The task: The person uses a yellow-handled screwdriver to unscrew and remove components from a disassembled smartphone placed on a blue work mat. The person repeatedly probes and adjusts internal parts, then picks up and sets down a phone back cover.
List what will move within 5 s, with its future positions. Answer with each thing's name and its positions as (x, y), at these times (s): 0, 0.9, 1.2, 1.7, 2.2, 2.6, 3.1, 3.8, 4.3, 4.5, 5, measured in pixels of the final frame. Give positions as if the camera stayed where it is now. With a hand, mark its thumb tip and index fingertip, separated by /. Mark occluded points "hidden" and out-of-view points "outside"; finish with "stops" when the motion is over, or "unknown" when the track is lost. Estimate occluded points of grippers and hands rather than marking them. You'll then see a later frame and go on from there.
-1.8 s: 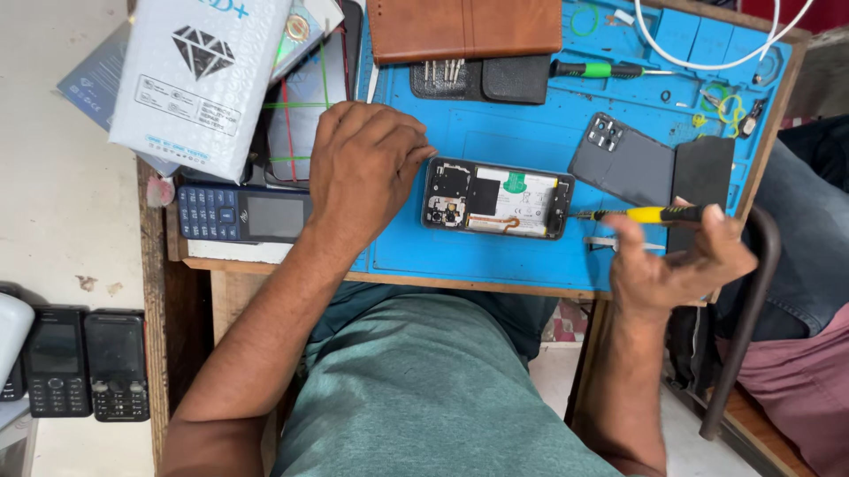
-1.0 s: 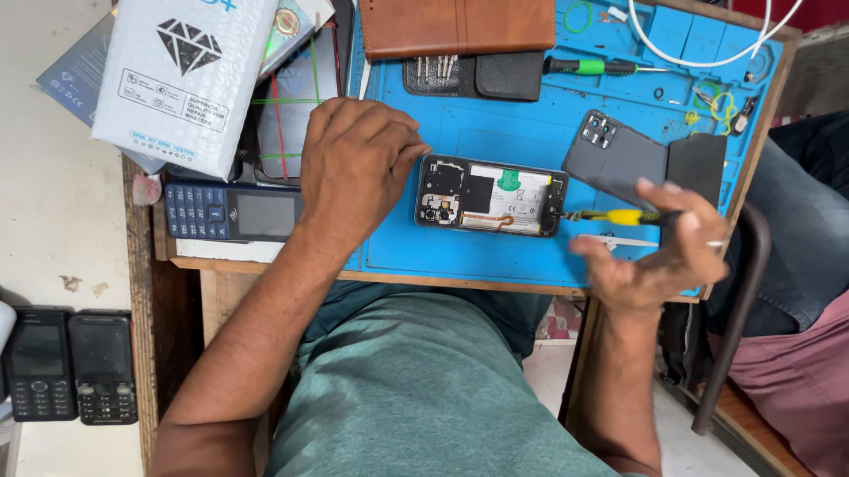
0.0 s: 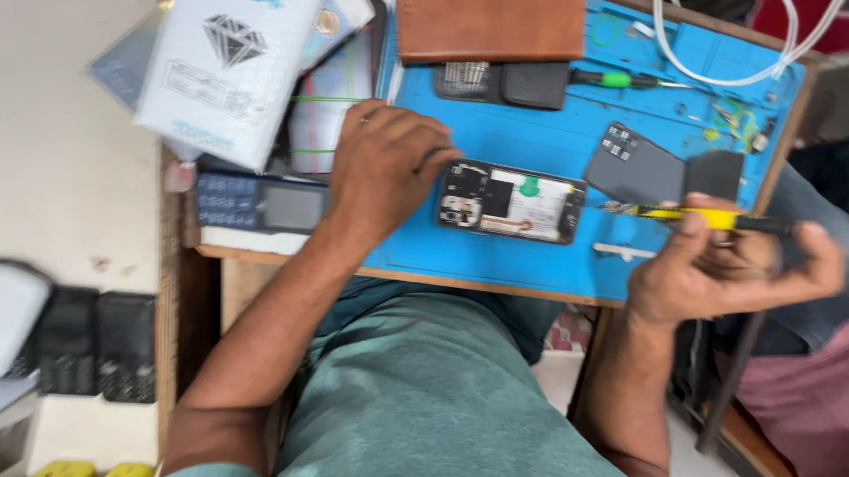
yellow and black screwdriver: (698, 216) (544, 149) (549, 144) (551, 143) (553, 138) (586, 124) (569, 131) (686, 188) (650, 202) (650, 202) (631, 192)
left hand: (456, 150)/(441, 145) (466, 165)/(444, 155) (466, 166)/(447, 154) (466, 167)/(449, 153) (467, 169)/(452, 152) stops
right hand: (689, 211)/(794, 230) (537, 148)/(615, 145) (541, 147)/(620, 143) (546, 144)/(622, 139) (553, 134)/(631, 132) (599, 123)/(670, 113) (570, 126)/(640, 126) (689, 182)/(779, 201) (655, 200)/(720, 217) (650, 199)/(715, 216) (613, 213)/(680, 206)

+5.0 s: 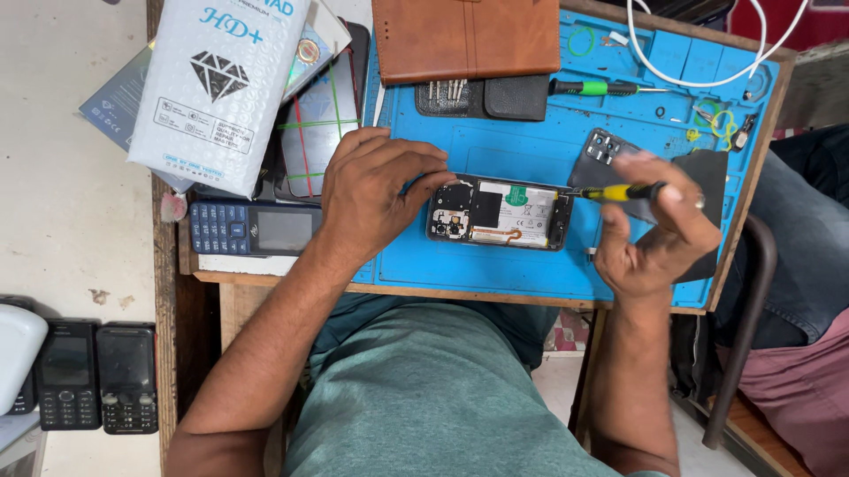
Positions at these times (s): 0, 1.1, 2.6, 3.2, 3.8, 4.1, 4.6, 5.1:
yellow and black screwdriver: (613, 192) (627, 196) (695, 159) (569, 157) (519, 258) (524, 245) (686, 182) (662, 180)
left hand: (449, 179)/(437, 171) (477, 193)/(475, 186) (454, 176)/(455, 175) (442, 148)/(452, 164) (440, 138)/(457, 144) (456, 160)/(463, 158) (467, 185)/(459, 175) (464, 186)/(452, 180)
right hand: (597, 214)/(661, 203) (597, 194)/(685, 192) (663, 152)/(778, 143) (546, 157)/(646, 150) (498, 262)/(572, 243) (503, 254)/(581, 236) (673, 190)/(762, 190) (650, 180)/(728, 178)

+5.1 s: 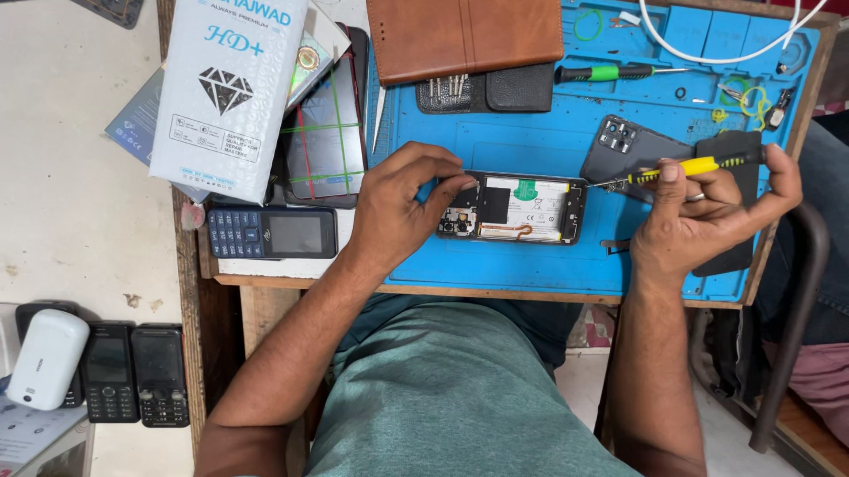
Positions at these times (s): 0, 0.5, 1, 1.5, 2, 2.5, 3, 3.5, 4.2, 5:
yellow and black screwdriver: (682, 168) (682, 169) (681, 168) (680, 177) (669, 194) (644, 196) (657, 182) (660, 178) (659, 185) (661, 189)
left hand: (470, 183)/(458, 177) (469, 183)/(460, 176) (470, 184)/(460, 179) (471, 185)/(460, 180) (472, 185)/(462, 180) (472, 184)/(462, 180) (471, 185)/(463, 178) (471, 185)/(463, 178) (470, 190)/(466, 182) (480, 200)/(465, 188)
right hand: (669, 169)/(754, 164) (669, 169)/(756, 165) (667, 168)/(754, 165) (671, 172)/(757, 177) (656, 184)/(745, 197) (608, 212)/(694, 207) (617, 203)/(716, 189) (616, 206)/(727, 182) (611, 192)/(706, 182) (635, 186)/(735, 185)

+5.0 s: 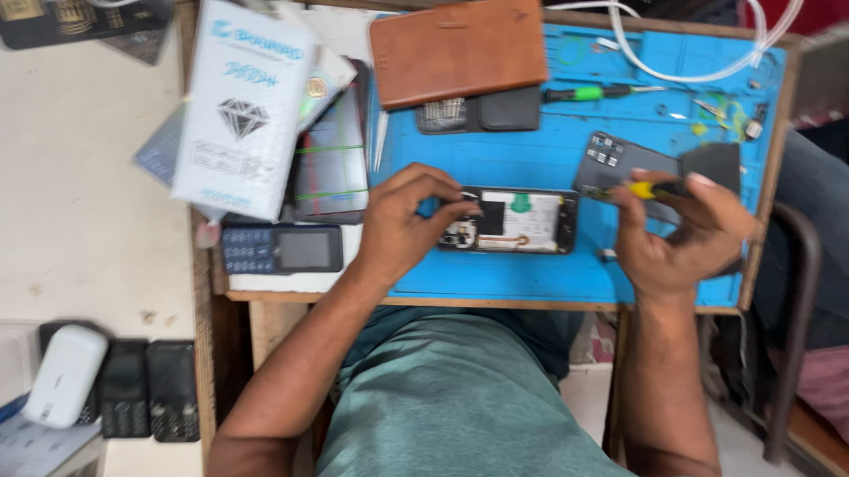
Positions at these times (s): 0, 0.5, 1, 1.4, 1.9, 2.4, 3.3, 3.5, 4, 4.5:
yellow and black screwdriver: (639, 191) (539, 199) (548, 186) (533, 192) (579, 166) (637, 165) (628, 185) (637, 209) (645, 227) (634, 260)
left hand: (473, 209)/(458, 199) (478, 215)/(455, 205) (478, 217)/(455, 207) (477, 217)/(455, 205) (475, 207)/(459, 197) (484, 171)/(468, 165) (530, 208)/(525, 198) (530, 205)/(526, 199) (553, 245)/(563, 196) (540, 260)/(558, 218)
right hand: (616, 189)/(705, 183) (526, 202)/(605, 196) (545, 186)/(614, 177) (526, 192)/(592, 187) (587, 160)/(650, 148) (673, 155)/(701, 155) (637, 183)/(701, 185) (627, 203)/(703, 221) (631, 226)/(724, 239) (624, 258)/(690, 280)

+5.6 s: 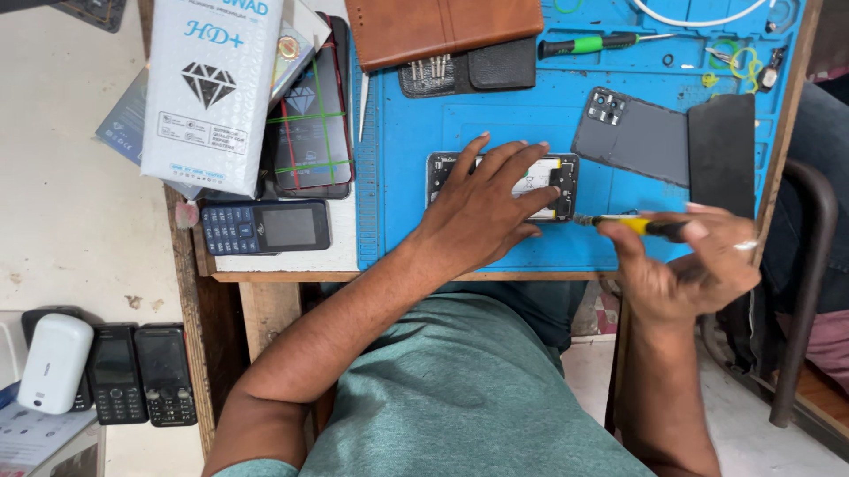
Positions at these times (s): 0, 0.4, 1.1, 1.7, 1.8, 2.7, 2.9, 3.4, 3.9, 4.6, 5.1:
yellow and black screwdriver: (631, 225) (618, 231) (626, 232) (649, 185) (597, 144) (613, 130) (620, 141) (705, 183) (693, 183) (573, 194) (550, 193)
left hand: (537, 236)/(553, 193) (536, 242)/(555, 198) (536, 244)/(556, 199) (449, 209)/(439, 157) (423, 206)/(409, 156) (509, 186)/(505, 164) (509, 184)/(505, 171) (573, 186)/(569, 169) (571, 188)/(568, 172) (465, 264)/(415, 154) (454, 252)/(413, 158)
right hand: (605, 235)/(688, 222) (608, 246)/(674, 224) (611, 247)/(681, 230) (629, 184)/(734, 185) (573, 149)/(670, 135) (614, 135)/(693, 105) (605, 146)/(704, 129) (688, 176)/(840, 192) (676, 174)/(812, 192) (552, 194)/(640, 192) (536, 191)/(614, 188)

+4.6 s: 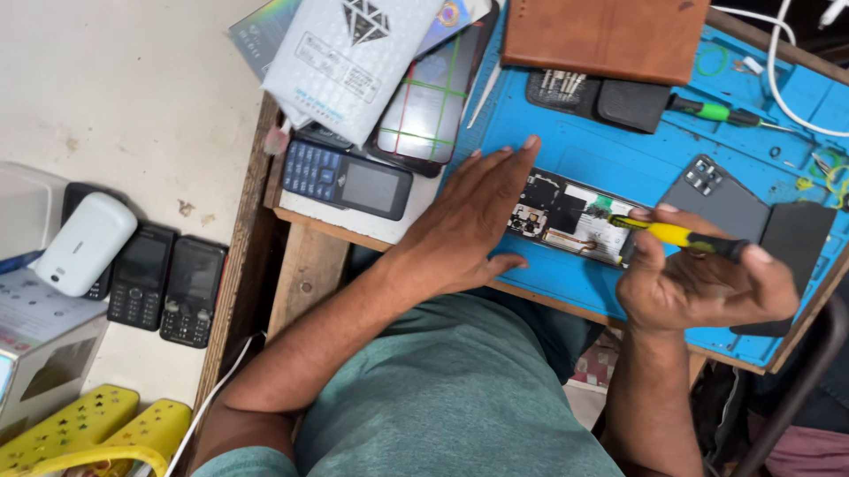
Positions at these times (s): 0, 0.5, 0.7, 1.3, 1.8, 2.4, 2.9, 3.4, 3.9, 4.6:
yellow and black screwdriver: (669, 235) (645, 226) (646, 209) (626, 200) (615, 180) (605, 175) (608, 179) (606, 181) (613, 185) (828, 200)
left hand: (523, 270)/(530, 149) (515, 255)/(521, 153) (518, 253)/(526, 155) (518, 258)/(519, 146) (515, 254)/(527, 155) (520, 256)/(531, 155) (523, 258)/(530, 155) (520, 259)/(531, 155) (520, 255)/(537, 161) (521, 254)/(539, 177)
right hand: (644, 228)/(742, 252) (631, 221)/(717, 240) (632, 206)/(716, 221) (608, 200)/(690, 212) (576, 190)/(676, 168) (576, 201)/(653, 167) (579, 195)/(662, 169) (577, 198)/(655, 172) (581, 192)/(667, 183) (816, 199)/outside

